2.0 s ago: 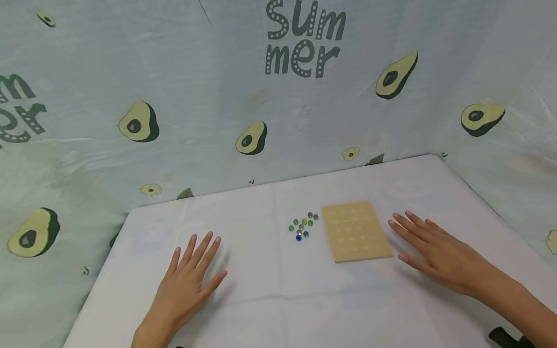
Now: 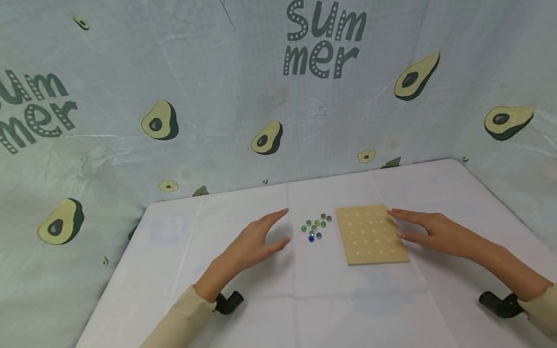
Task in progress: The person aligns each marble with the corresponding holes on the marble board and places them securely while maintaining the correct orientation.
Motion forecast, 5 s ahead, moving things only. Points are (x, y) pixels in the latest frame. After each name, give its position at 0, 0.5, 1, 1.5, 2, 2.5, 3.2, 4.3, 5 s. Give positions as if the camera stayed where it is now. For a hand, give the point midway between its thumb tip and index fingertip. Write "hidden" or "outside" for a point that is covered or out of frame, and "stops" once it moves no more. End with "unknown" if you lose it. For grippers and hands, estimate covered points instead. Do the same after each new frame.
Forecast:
green glass marble: (304, 228) (304, 228) (304, 228) (303, 228) (319, 213) (342, 205) (346, 214) stops
left hand: (285, 225) (296, 223) (300, 228) (300, 227) (315, 215) (339, 206) (344, 211) (321, 207) (303, 219)

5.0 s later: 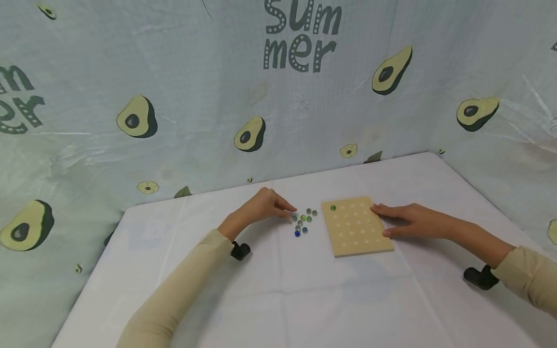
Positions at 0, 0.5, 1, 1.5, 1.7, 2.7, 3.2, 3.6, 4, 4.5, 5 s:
dark green glass marble: (294, 217) (294, 217) (295, 218) (302, 204) (309, 202) (328, 199) (339, 198) (345, 198) (344, 203) stops
left hand: (288, 214) (291, 218) (291, 219) (298, 205) (306, 203) (325, 199) (337, 197) (341, 198) (342, 203) stops

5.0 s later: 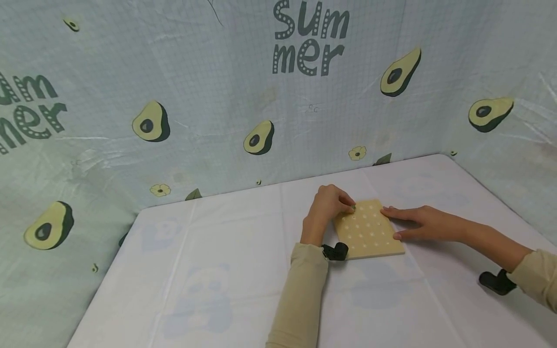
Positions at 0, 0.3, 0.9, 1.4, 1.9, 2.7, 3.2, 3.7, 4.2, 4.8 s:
brownish glass marble: (317, 213) (317, 213) (317, 213) (317, 213) (317, 213) (317, 213) (317, 212) (316, 201) (324, 197) (332, 196)
left hand: (350, 208) (351, 208) (349, 208) (317, 202) (312, 207) (314, 214) (314, 212) (313, 202) (321, 198) (329, 197)

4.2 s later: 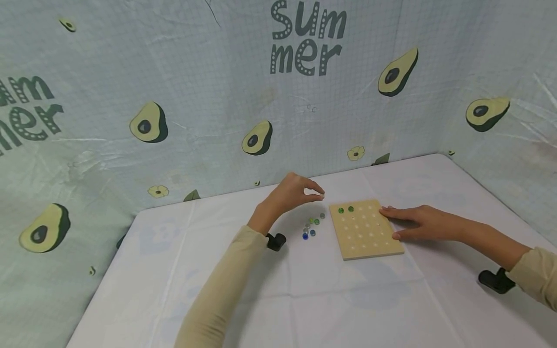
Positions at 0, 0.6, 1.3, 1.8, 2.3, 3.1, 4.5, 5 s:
brownish glass marble: (323, 197) (331, 196) (343, 199) (353, 199) (356, 198) (360, 204) stops
left hand: (319, 198) (328, 197) (341, 199) (351, 200) (353, 198) (358, 204) (359, 206) (326, 203)

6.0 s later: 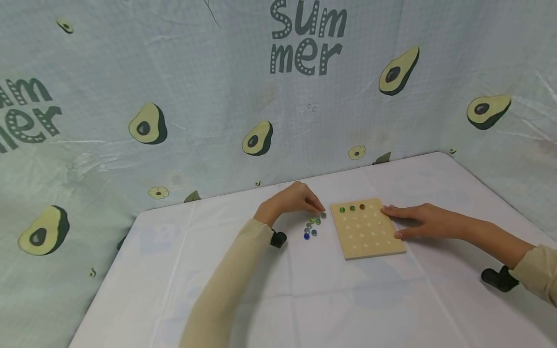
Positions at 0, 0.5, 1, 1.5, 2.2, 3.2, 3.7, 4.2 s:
smoky gray glass marble: (323, 216) (324, 215) (324, 215) (325, 215) (316, 201) (317, 191) (322, 192) (333, 191)
left hand: (317, 213) (320, 215) (321, 217) (321, 215) (312, 202) (313, 192) (319, 192) (330, 192)

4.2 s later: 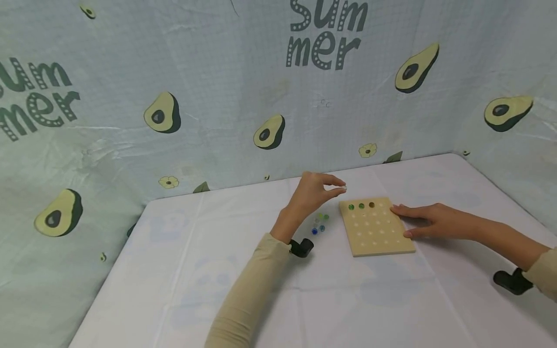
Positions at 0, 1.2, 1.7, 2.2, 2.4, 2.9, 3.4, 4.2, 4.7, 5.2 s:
smoky gray glass marble: (345, 188) (363, 190) (369, 193) (380, 201) stops
left hand: (341, 189) (359, 191) (366, 195) (377, 202) (379, 201) (381, 202) (381, 203) (327, 199) (315, 211) (317, 216)

